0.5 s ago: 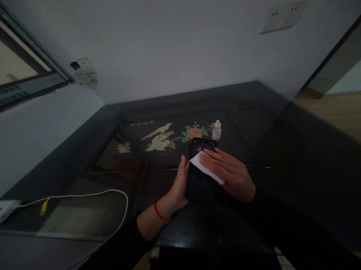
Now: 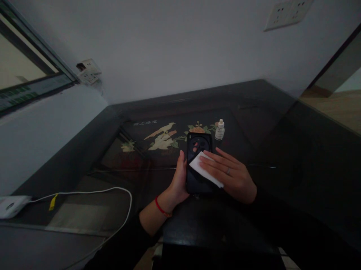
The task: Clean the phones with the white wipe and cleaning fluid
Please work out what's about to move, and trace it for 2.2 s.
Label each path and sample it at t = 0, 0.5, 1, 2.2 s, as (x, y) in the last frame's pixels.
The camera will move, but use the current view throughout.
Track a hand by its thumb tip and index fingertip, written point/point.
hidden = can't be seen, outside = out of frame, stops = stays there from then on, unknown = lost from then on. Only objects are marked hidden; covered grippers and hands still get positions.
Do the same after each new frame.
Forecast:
white wipe: (204, 169) (202, 171) (201, 173) (206, 161)
right hand: (214, 172)/(198, 166) (211, 174)/(197, 169) (212, 177)/(195, 172) (219, 164)/(201, 159)

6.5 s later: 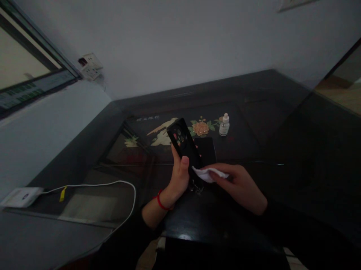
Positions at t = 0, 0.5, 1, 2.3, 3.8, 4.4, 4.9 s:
black phone case: (186, 149) (207, 164) (212, 169) (209, 186) (205, 172) (206, 171) (205, 165)
white wipe: (208, 174) (209, 164) (210, 161) (218, 155) (220, 151) (223, 149) (228, 151)
left hand: (183, 153)/(179, 139) (194, 157)/(212, 155) (198, 159)/(218, 159) (201, 158)/(227, 175) (197, 153)/(217, 162) (199, 153)/(211, 153) (197, 153)/(206, 145)
right hand: (213, 171)/(203, 169) (213, 170)/(198, 162) (218, 164)/(202, 156) (226, 157)/(210, 154) (230, 152)/(216, 149) (235, 150)/(217, 145) (234, 155)/(218, 148)

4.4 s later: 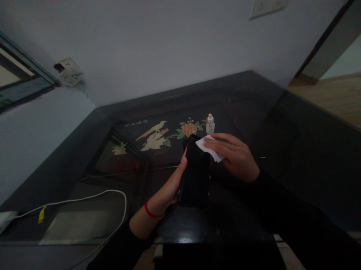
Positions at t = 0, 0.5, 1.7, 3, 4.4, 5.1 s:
white wipe: (209, 149) (213, 150) (210, 149) (206, 153) (210, 152) (201, 156)
left hand: (185, 155)/(199, 153) (183, 155)/(193, 146) (188, 157)/(191, 148) unknown
right hand: (219, 148)/(203, 146) (219, 153)/(203, 148) (216, 150)/(206, 149) (213, 156)/(202, 155) (213, 155)/(202, 149) (207, 159)/(194, 156)

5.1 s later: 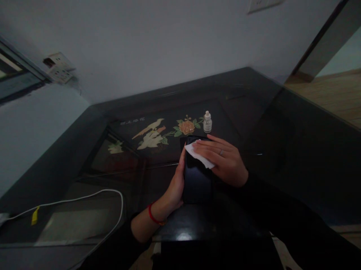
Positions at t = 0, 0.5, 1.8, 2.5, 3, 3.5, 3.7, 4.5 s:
black phone case: (198, 170) (198, 170) (198, 169) (194, 163) (187, 170) (200, 174) (200, 175) (195, 170)
white wipe: (199, 154) (202, 152) (202, 151) (217, 141) (208, 153) (217, 142) (199, 157) (192, 177)
left hand: (181, 155)/(188, 144) (181, 154)/(188, 143) (181, 155)/(187, 142) (177, 151)/(179, 141) (179, 152)/(201, 161) (189, 159)/(212, 165) (191, 160)/(211, 167) (183, 156)/(194, 165)
right hand: (205, 157)/(191, 154) (210, 154)/(197, 153) (209, 152)/(196, 150) (216, 139)/(213, 138) (208, 153)/(197, 148) (220, 144)/(206, 135) (207, 158)/(192, 152) (199, 177)/(181, 170)

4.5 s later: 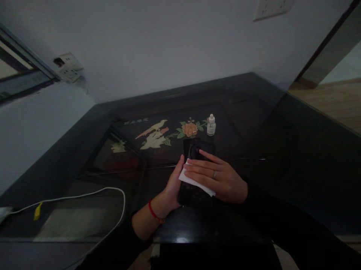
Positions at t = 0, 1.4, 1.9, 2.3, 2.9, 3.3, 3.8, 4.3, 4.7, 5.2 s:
black phone case: (197, 173) (190, 168) (197, 174) (198, 174) (193, 170) (194, 170) (194, 166) (191, 165) (189, 163) (185, 161)
white wipe: (195, 179) (212, 164) (216, 150) (210, 153) (199, 168) (199, 172) (191, 194) (192, 180) (192, 186) (199, 168)
left hand: (185, 157)/(196, 167) (177, 152)/(198, 150) (185, 158)/(211, 161) (184, 158)/(209, 163) (179, 154)/(199, 151) (179, 154)/(200, 153) (175, 153)/(205, 155) (173, 152)/(198, 150) (172, 151)/(196, 147) (168, 148)/(192, 144)
right hand: (202, 179)/(184, 172) (212, 167)/(199, 157) (219, 154)/(207, 141) (213, 161)/(199, 149) (209, 168)/(195, 159) (206, 175)/(191, 164) (199, 193)/(184, 185) (199, 187)/(184, 179) (200, 188)/(186, 182) (205, 174)/(191, 167)

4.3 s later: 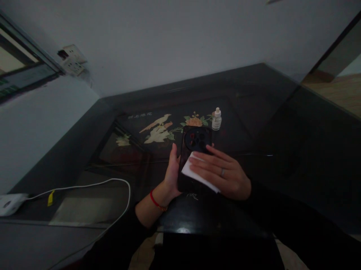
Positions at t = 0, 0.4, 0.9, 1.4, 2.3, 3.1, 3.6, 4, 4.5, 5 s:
black phone case: (195, 159) (193, 157) (189, 155) (188, 156) (192, 161) (205, 179) (203, 172) (200, 162) (197, 162) (194, 159)
white wipe: (197, 173) (197, 179) (204, 162) (208, 164) (217, 155) (216, 150) (205, 162) (194, 189) (200, 167) (205, 159)
left hand: (177, 146)/(203, 145) (176, 144)/(201, 142) (172, 142)/(197, 139) (171, 141)/(200, 139) (175, 143)/(206, 148) (193, 151)/(218, 156) (185, 149)/(210, 155) (182, 148)/(209, 152) (180, 145)/(205, 146) (175, 144)/(202, 143)
right hand: (204, 180)/(189, 173) (205, 182)/(190, 175) (210, 168)/(197, 161) (214, 172)/(198, 163) (223, 159)/(210, 147) (223, 156)/(209, 144) (213, 172)/(196, 162) (203, 187)/(187, 179) (206, 174)/(190, 168) (209, 169)/(195, 162)

